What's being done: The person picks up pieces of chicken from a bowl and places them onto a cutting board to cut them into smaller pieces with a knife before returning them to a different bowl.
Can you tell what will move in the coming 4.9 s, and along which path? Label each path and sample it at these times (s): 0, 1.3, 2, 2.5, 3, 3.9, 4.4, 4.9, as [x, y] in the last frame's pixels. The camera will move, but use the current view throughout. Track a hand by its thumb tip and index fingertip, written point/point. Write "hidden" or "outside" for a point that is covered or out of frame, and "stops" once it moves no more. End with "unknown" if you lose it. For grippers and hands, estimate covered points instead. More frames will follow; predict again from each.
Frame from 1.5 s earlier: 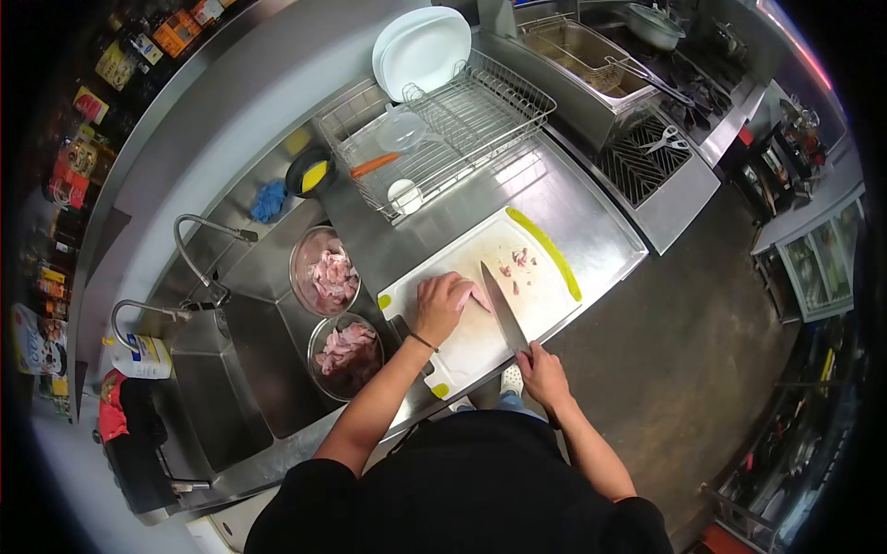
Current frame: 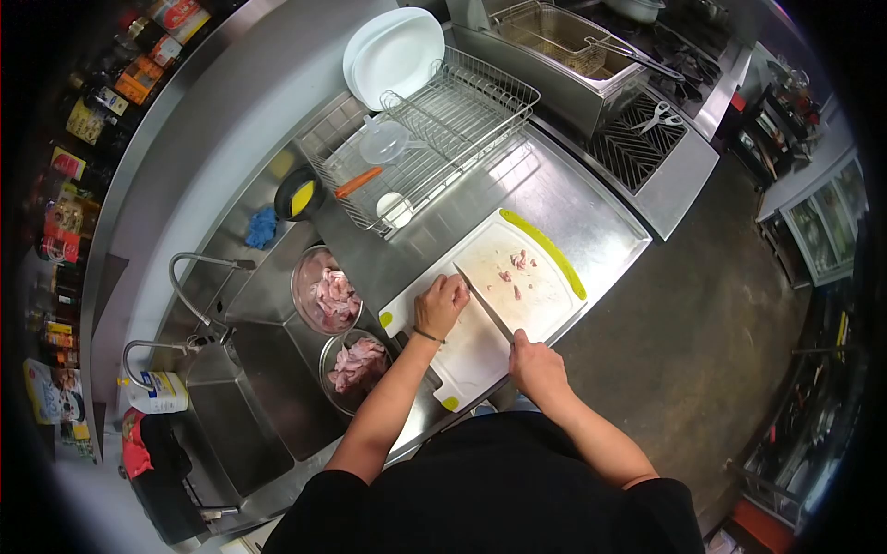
large chef's knife with black handle: [499, 323] [472, 286] [515, 302] [495, 325] [507, 304] [503, 326] [496, 331] [480, 339]
raw chicken wing: [457, 288] [458, 276] [456, 288] [462, 290] [451, 284] [437, 297] [443, 299] [453, 304]
left hand: [463, 282]/[459, 279] [464, 281]/[458, 281] [454, 300]/[442, 284] [458, 299]/[453, 286] [435, 277]/[435, 277] [406, 296]/[408, 284] [442, 296]/[431, 293] [444, 321]/[441, 303]
right hand: [517, 348]/[523, 343] [487, 315]/[490, 307] [525, 332]/[534, 332] [514, 347]/[522, 347] [520, 327]/[530, 328] [522, 351]/[529, 352] [517, 354]/[526, 356] [501, 363]/[511, 363]

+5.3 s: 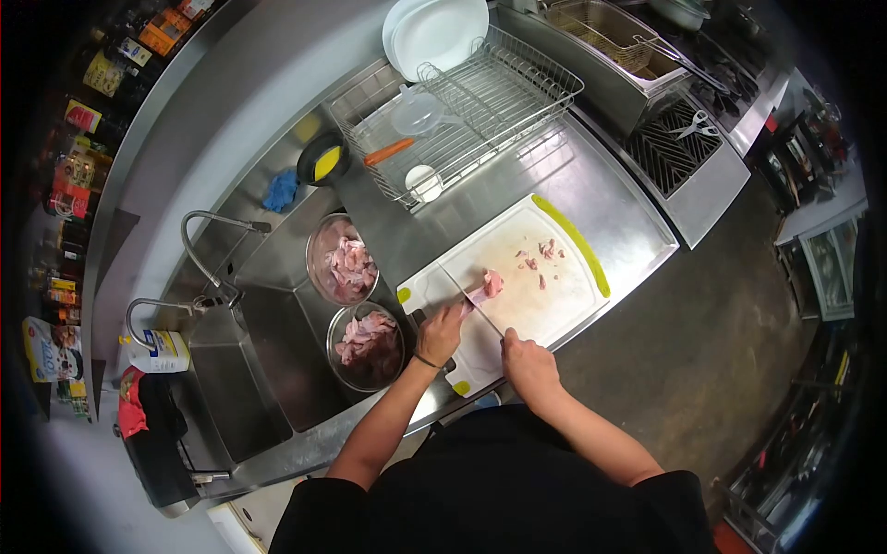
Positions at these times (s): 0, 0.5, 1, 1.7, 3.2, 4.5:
large chef's knife with black handle: [485, 319] [488, 316] [454, 287] [456, 285] [535, 299] [530, 302]
raw chicken wing: [478, 294] [474, 293] [452, 281] [458, 275] [463, 285] [459, 286]
left hand: [458, 312]/[461, 301] [462, 309]/[460, 299] [455, 307]/[449, 306] [453, 306]/[450, 304] [446, 289]/[455, 275] [460, 293]/[440, 280]
right hand: [511, 345]/[515, 343] [509, 340]/[518, 341] [469, 302]/[477, 300] [477, 300]/[481, 296] [551, 328]/[559, 330] [546, 325]/[549, 322]

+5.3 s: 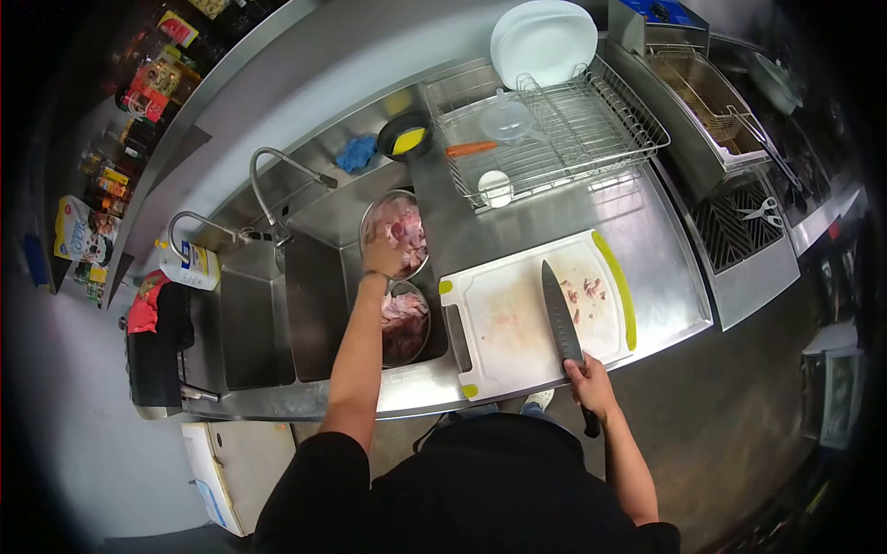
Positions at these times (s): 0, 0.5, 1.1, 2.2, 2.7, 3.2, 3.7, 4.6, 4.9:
large chef's knife with black handle: [564, 332] [577, 329] stops
raw chicken wing: hidden hidden hidden hidden hidden hidden hidden [391, 297] [472, 296]
left hand: [398, 233]/[382, 213] [394, 338]/[390, 321] [399, 315]/[395, 307] [356, 328]/[357, 325] [359, 328]/[361, 327] [351, 306]/[349, 306] [358, 317]/[352, 321] [387, 288]/[394, 286] [475, 299]/[481, 283]

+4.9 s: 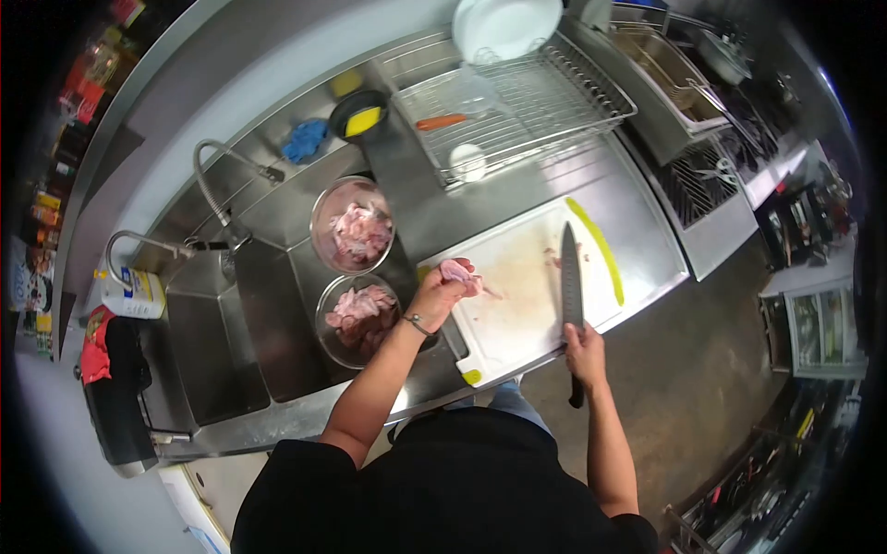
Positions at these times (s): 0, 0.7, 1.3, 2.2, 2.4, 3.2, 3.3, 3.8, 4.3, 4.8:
large chef's knife with black handle: [572, 298] [537, 302] [520, 288] [562, 293] [561, 301] [497, 318] [491, 312] [467, 281] [482, 303] [470, 282]
raw chicken wing: [462, 276] [500, 297] [498, 308] [501, 286] [496, 267] [474, 291] [470, 292] [467, 291] [465, 289] [467, 280]
left hand: [466, 278]/[468, 261] [510, 293]/[505, 284] [505, 304]/[504, 296] [504, 292]/[508, 277] [498, 267]/[497, 262] [469, 299]/[468, 292] stops
right hand: [567, 324]/[565, 327] [550, 330]/[556, 329] [532, 324]/[536, 321] [571, 322]/[576, 326] [571, 330]/[575, 334] [509, 342]/[517, 344] [506, 337]/[513, 338] [481, 302]/[490, 299] [503, 327]/[509, 327] [487, 302]/[492, 297]

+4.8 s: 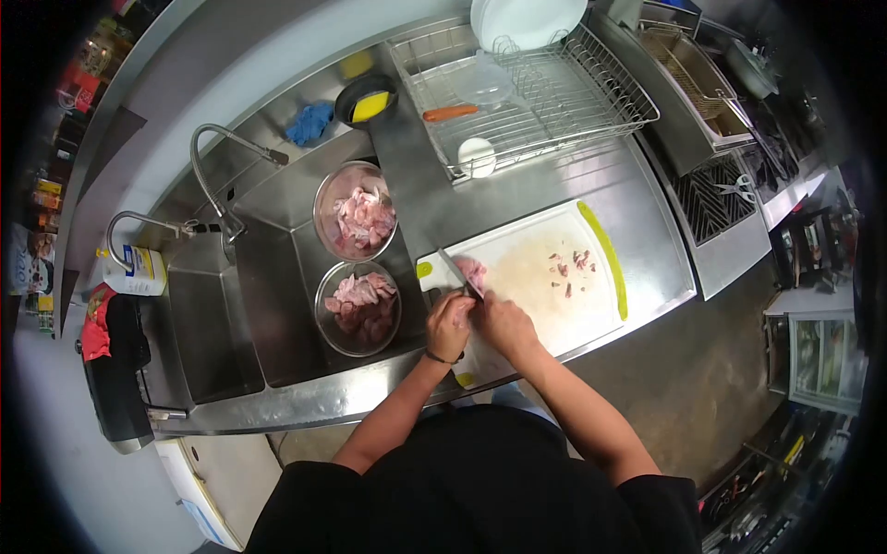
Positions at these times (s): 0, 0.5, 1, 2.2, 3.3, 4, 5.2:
large chef's knife with black handle: [470, 284] [501, 329] [511, 333] [570, 322] [571, 323] [569, 323] [555, 324]
raw chicken wing: [467, 281] [461, 285] [424, 281] hidden hidden hidden hidden
raw chicken wing: hidden hidden hidden hidden hidden [421, 267] [476, 290]
left hand: [466, 300]/[467, 297] [458, 298]/[463, 293] [423, 265]/[425, 264] [360, 317]/[351, 308] [353, 281]/[349, 272] [420, 278]/[423, 244] [484, 289]/[478, 279]
right hand: [485, 305]/[491, 301] [529, 354]/[533, 354] [531, 358]/[540, 358] [566, 339]/[565, 355] [560, 342]/[568, 342] [563, 341]/[569, 345] [575, 346]/[580, 345]

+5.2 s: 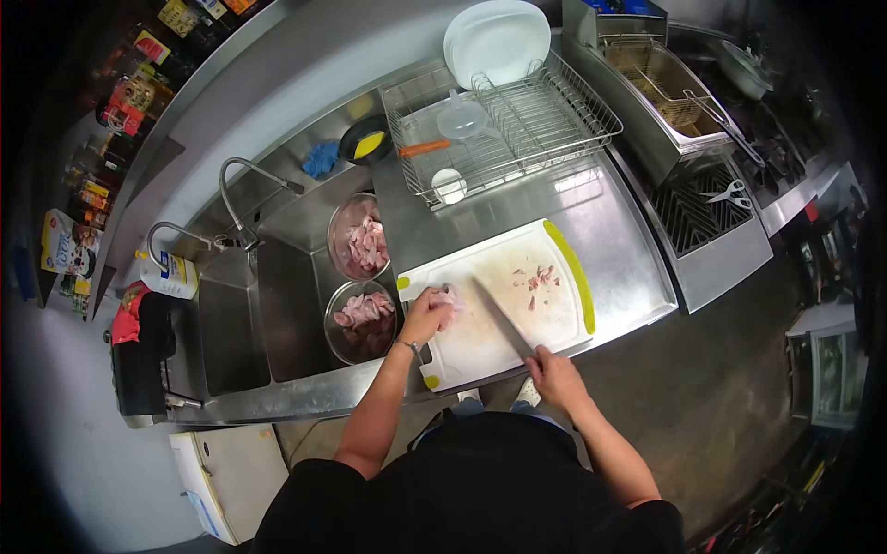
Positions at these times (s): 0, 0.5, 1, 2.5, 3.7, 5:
large chef's knife with black handle: [513, 332] [495, 331] [493, 323] [496, 321] [509, 312] [529, 326]
raw chicken wing: [446, 302] [463, 300] [470, 298] [482, 283] [482, 300] [462, 303]
left hand: [451, 300]/[448, 292] [462, 309]/[467, 294] [475, 309]/[468, 297] [351, 241]/[344, 232] [478, 316]/[485, 306] [456, 318]/[460, 298]
right hand: [531, 354]/[539, 355] [507, 354]/[516, 356] [516, 357]/[519, 355] [511, 347]/[520, 346] [521, 344]/[531, 344] [535, 349]/[544, 350]

